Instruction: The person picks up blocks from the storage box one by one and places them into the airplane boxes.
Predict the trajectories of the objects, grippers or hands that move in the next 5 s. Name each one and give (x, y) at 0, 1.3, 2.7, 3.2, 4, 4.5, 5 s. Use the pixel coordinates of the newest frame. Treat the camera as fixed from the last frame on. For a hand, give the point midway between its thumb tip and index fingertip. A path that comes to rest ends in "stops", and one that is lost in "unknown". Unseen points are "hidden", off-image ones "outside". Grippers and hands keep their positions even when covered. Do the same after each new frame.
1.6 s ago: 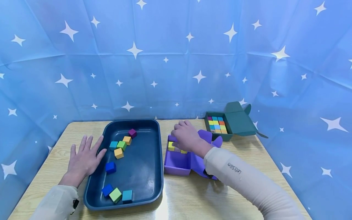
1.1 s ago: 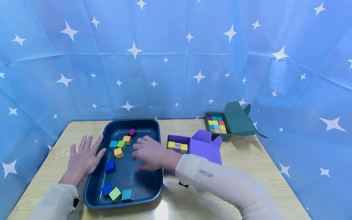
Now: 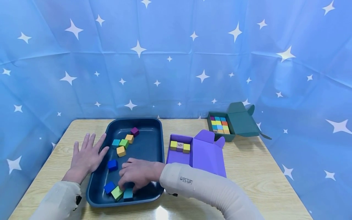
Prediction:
teal block: (128, 194) (146, 158) (173, 150) stops
right hand: (130, 194) (151, 159) (179, 151) (178, 152) (180, 152) (164, 143) (130, 171)

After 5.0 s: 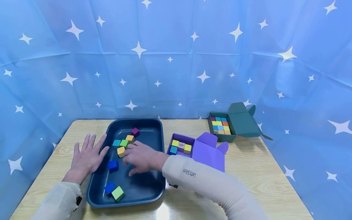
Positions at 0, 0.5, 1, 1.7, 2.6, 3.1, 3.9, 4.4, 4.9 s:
light green block: (118, 194) (118, 194) (118, 194) (145, 160) (180, 146) (180, 150) stops
right hand: (130, 172) (122, 191) (124, 194) (150, 161) (185, 148) (186, 153) (187, 151) (187, 151) (159, 148)

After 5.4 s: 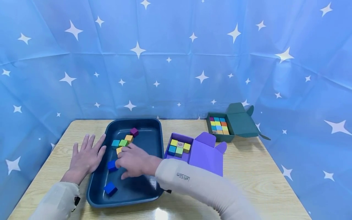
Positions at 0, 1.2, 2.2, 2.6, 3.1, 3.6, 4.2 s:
dark blue block: (111, 189) (110, 187) (156, 142) (175, 132) (184, 144) (185, 150) (186, 151)
right hand: (124, 175) (114, 189) (160, 142) (181, 133) (190, 144) (191, 150) (191, 151)

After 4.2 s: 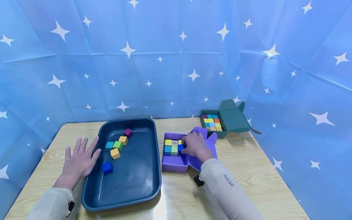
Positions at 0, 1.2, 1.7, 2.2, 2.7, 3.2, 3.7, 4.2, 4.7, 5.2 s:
dark blue block: (107, 168) (107, 168) (107, 168) (107, 168) (107, 168) (106, 167) (109, 167) (134, 152) (158, 141) (170, 152)
right hand: (186, 148) (187, 150) (164, 140) (123, 156) (112, 166) (109, 170) (113, 168) (137, 152) (161, 143) (174, 152)

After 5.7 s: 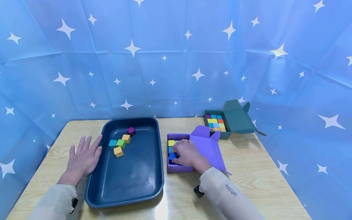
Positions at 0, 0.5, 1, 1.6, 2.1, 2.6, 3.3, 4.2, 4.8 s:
right hand: (176, 157) (175, 158) (176, 158) (177, 156) (181, 152) (194, 150) (222, 145) (226, 155) (220, 157)

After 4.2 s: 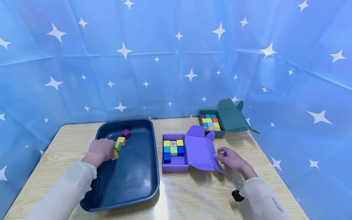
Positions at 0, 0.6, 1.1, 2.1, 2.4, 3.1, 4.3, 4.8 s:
orange block: (115, 154) (115, 154) (115, 154) (122, 147) (137, 140) (173, 146) (175, 156) (175, 156)
left hand: (116, 155) (116, 155) (117, 155) (125, 146) (142, 141) (178, 146) (180, 154) (180, 153)
right hand: (221, 154) (215, 156) (207, 164) (210, 164) stops

